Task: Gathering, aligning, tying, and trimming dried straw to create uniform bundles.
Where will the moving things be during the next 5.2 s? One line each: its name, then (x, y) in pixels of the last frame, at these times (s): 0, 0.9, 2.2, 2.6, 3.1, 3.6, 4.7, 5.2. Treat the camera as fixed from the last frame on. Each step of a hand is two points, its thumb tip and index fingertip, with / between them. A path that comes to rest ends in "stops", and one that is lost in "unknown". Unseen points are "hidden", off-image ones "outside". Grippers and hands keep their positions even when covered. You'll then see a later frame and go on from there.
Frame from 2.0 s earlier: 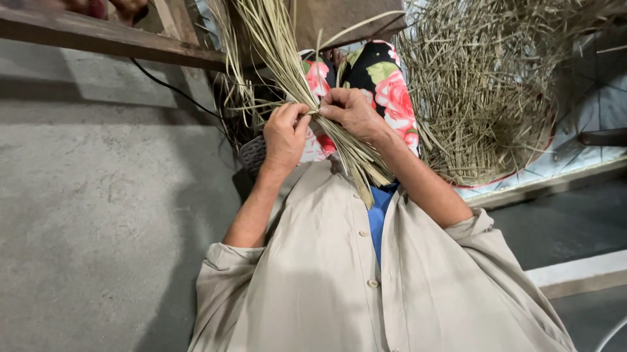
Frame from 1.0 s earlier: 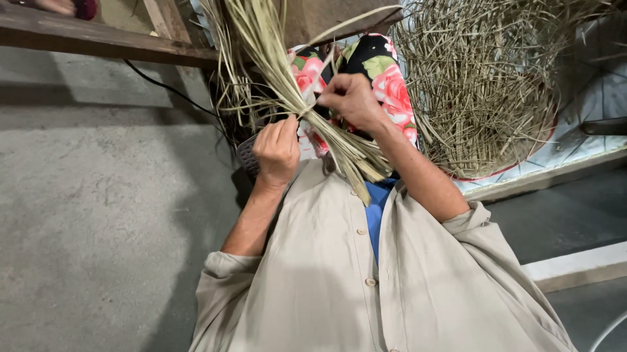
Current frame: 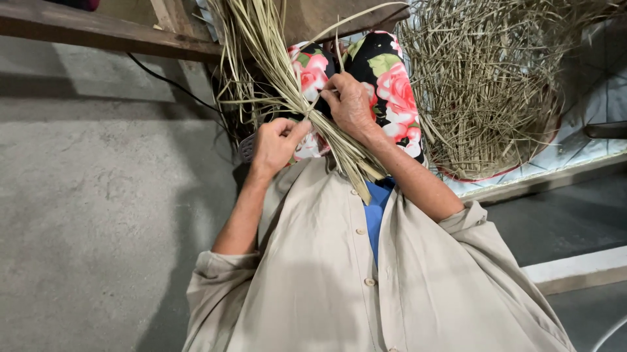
tied dried straw bundle: (303, 108) (304, 101) (298, 95) (300, 107) stops
left hand: (308, 124)/(301, 134) (316, 122)/(307, 134) (306, 103)/(309, 110) (304, 99)/(303, 97) (307, 116)/(294, 112) (302, 115)/(300, 98) (299, 117)/(293, 122) (304, 136)/(297, 140)
right hand: (322, 93)/(326, 89) (322, 93)/(326, 90) (309, 99)/(297, 91) (319, 104)/(310, 100) (306, 111)/(308, 109) (308, 112)/(307, 111) (303, 110)/(305, 107) (307, 98)/(309, 95)

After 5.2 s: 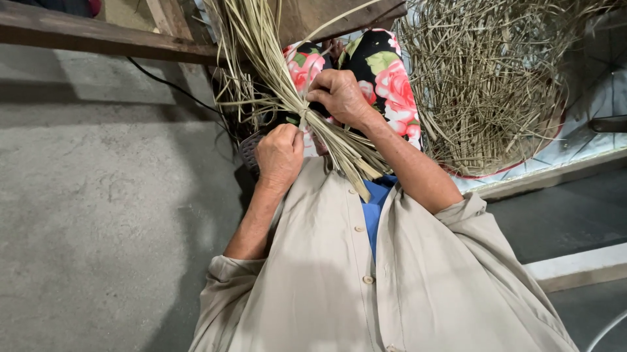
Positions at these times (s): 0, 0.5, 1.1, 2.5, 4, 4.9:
tied dried straw bundle: (300, 107) (304, 108) (308, 94) (334, 77) (483, 9) hidden
tied dried straw bundle: hidden hidden hidden hidden outside (274, 71)
left hand: (303, 134)/(296, 139) (295, 127)/(302, 138) (318, 99)/(347, 80) (346, 102)/(334, 98) outside (263, 59)/(294, 73)
right hand: (305, 96)/(307, 93) (330, 122)/(339, 120) (345, 169)/(343, 153) (370, 119)/(353, 104) (562, 73)/(501, 74) (342, 111)/(327, 109)

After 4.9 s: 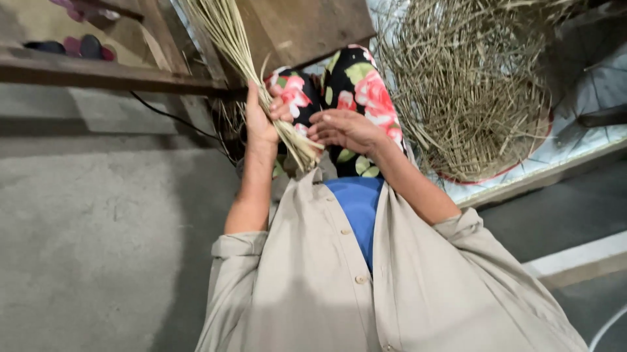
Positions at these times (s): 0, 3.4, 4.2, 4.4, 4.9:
tied dried straw bundle: (261, 90) (292, 45) (311, 68) stops
black and yellow scissors: hidden hidden (419, 54) (335, 99) (315, 127)
left hand: (250, 80)/(278, 90) (323, 95)/(320, 85) (326, 106)/(321, 131) (283, 99)/(288, 95) (312, 149)/(318, 125)

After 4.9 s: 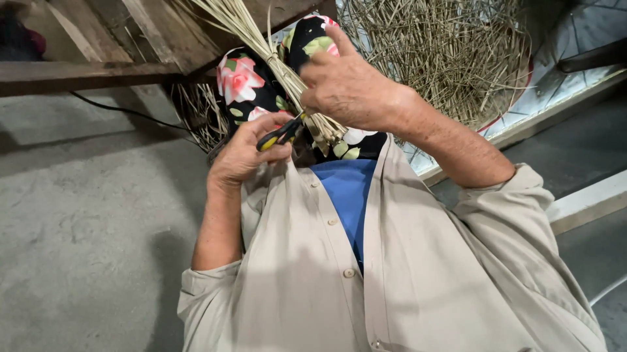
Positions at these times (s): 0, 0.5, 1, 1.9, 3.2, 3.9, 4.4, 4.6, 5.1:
tied dried straw bundle: (271, 59) (271, 59) (277, 56) (289, 48) (288, 44) (281, 51) (279, 58) stops
black and yellow scissors: (291, 126) (246, 96) (256, 88) (304, 78) (248, 77) (266, 94) (276, 92) (271, 92) (258, 77)
left hand: (291, 151)/(294, 122) (253, 131)/(265, 107) (261, 114)/(273, 101) (314, 100)/(306, 74) (291, 99)/(268, 78) (296, 101)/(290, 95) (311, 110)/(297, 100) (307, 110)/(292, 99) (299, 95)/(284, 83)
right hand: (315, 97)/(312, 95) (320, 130)/(339, 123) (342, 115)/(340, 110) (339, 121)/(363, 107) (336, 136)/(336, 129) (324, 147)/(323, 133) (319, 152)/(321, 138) stops

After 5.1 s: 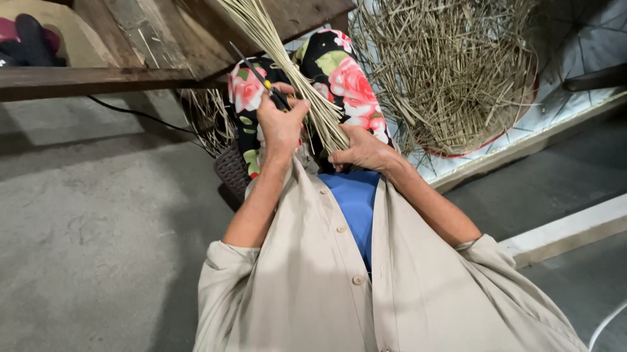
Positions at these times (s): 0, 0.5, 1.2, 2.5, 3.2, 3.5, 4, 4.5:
tied dried straw bundle: (289, 68) (292, 69) (292, 68) (294, 63) (297, 56) (316, 47) stops
black and yellow scissors: (267, 85) (290, 94) (295, 88) (270, 84) (253, 67) (280, 104) (320, 132) (329, 144)
left hand: (307, 104)/(292, 92) (321, 111)/(306, 103) (320, 117)/(307, 104) (307, 100)/(291, 90) (267, 78)/(275, 75) (293, 150)/(304, 103) (327, 159)/(324, 145) (329, 175)/(335, 166)
right hand: (327, 160)/(327, 147) (327, 160)/(327, 146) (327, 158)/(327, 144) (333, 154)/(333, 143) (341, 146)/(342, 139) (362, 134)/(359, 125) (350, 130)/(363, 116) (362, 122)/(367, 104)

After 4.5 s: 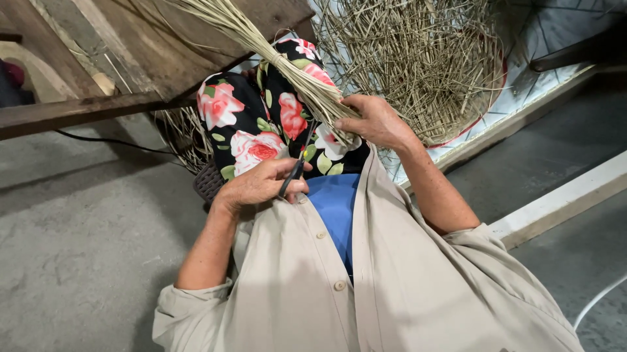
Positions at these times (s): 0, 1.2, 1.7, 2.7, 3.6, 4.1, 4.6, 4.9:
black and yellow scissors: (303, 155) (278, 88) (278, 90) (286, 125) (309, 148) (315, 136) stops
left hand: (306, 186)/(312, 176) (300, 104)/(285, 95) (301, 102)/(286, 94) (305, 140)/(303, 128) (305, 180)/(304, 175) (315, 164)/(307, 150) (313, 164)/(303, 156) (311, 162)/(302, 157)
right hand: (334, 129)/(338, 111) (329, 140)/(334, 120) (327, 140)/(332, 120) (334, 137)/(331, 125) (332, 126)/(333, 126) (335, 124)/(334, 135) (330, 128)/(331, 140) (334, 123)/(335, 135)

